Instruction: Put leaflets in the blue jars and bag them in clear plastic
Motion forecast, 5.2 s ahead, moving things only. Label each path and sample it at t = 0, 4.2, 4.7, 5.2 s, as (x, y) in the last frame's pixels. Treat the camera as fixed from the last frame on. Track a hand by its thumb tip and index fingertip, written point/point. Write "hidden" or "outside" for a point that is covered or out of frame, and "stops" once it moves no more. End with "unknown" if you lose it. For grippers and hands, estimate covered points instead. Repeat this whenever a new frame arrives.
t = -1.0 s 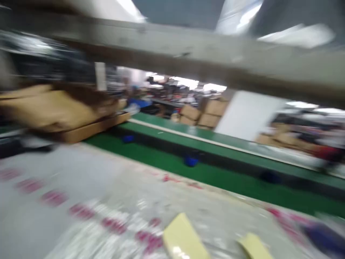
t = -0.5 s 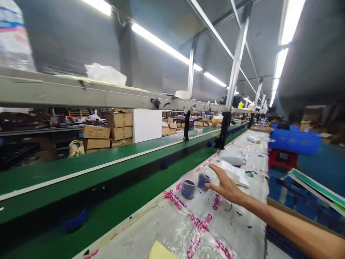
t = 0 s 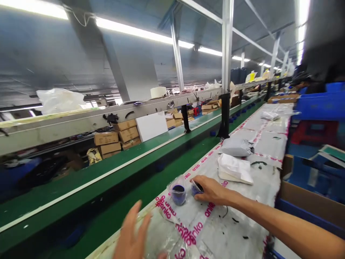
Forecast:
blue jar with black lid: hidden (124, 214) (187, 192) (204, 190)
right hand: (196, 198)/(190, 186) (117, 234)/(118, 207) (191, 204)/(178, 186) (207, 201)/(194, 180)

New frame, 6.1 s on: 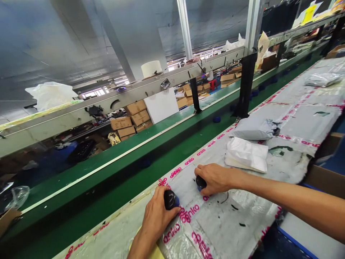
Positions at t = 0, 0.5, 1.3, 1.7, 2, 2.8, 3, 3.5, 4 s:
blue jar with black lid: (201, 183) (199, 180) (194, 179) (195, 179) (195, 177) (199, 175) (200, 175) (203, 173) (203, 173)
blue jar with black lid: (171, 200) (172, 196) (183, 190) (181, 191) (182, 186) stops
blue jar with black lid: (144, 163) (144, 163) (144, 163) (144, 163) (151, 169) (173, 190) (174, 190) (164, 189) (161, 191)
left hand: (177, 208)/(172, 190) (175, 199)/(172, 186) (185, 199)/(184, 182) (178, 179)/(171, 169) (146, 162)/(141, 158) (174, 201)/(173, 181) (175, 199)/(169, 179) (168, 193)/(165, 182) (154, 188)/(167, 183)
right hand: (203, 193)/(199, 178) (197, 191)/(197, 178) (203, 184)/(187, 181) (205, 185)/(193, 177) (206, 185)/(192, 176) (186, 195)/(179, 181) (187, 196)/(179, 180) (178, 210)/(166, 178) (171, 199)/(168, 181)

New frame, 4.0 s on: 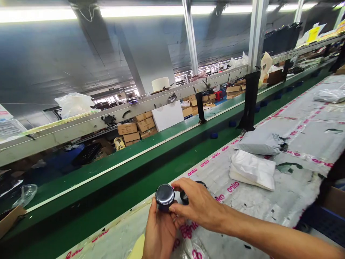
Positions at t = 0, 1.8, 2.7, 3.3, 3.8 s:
blue jar with black lid: hidden (198, 137) (179, 200) (169, 215) (158, 233)
left hand: (157, 195)/(170, 191) (193, 185)/(187, 168) (187, 207)/(177, 188) (164, 226)/(156, 200) (167, 248)/(152, 216)
right hand: (173, 208)/(171, 189) (197, 138)/(196, 133) (185, 206)/(175, 189) (166, 228)/(158, 211) (164, 253)/(146, 233)

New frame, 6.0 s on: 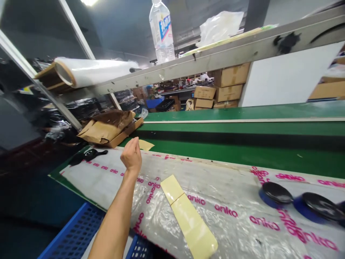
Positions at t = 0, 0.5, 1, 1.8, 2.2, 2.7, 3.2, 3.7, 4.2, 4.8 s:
small loose stack of yellow leaflets: (144, 145) (136, 163) stops
rubber-banded stack of yellow leaflets: (188, 217) (188, 217) (180, 212) (224, 217) (289, 240) (320, 249) (303, 244) (295, 258) (291, 245) (267, 232)
left hand: (139, 143)/(140, 139) (135, 168)/(135, 164) (153, 197)/(152, 195) (209, 197)/(185, 180) (269, 223)/(230, 185) (288, 226)/(267, 214) (274, 219)/(242, 196) (263, 218)/(232, 189) (263, 218)/(235, 194) (241, 209)/(204, 181)

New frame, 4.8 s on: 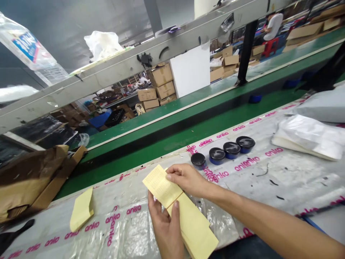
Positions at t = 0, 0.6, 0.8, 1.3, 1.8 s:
rubber-banded stack of yellow leaflets: (181, 209) (165, 202) (179, 202) (193, 204) (197, 212)
left hand: (175, 197)/(151, 189) (145, 202)/(144, 194) (145, 204)/(141, 197) (159, 210)/(160, 208) (173, 221)/(172, 228)
right hand: (168, 177)/(165, 180) (173, 200)/(171, 190) (186, 195)/(181, 195) (200, 197)/(193, 197) (200, 206)/(190, 202)

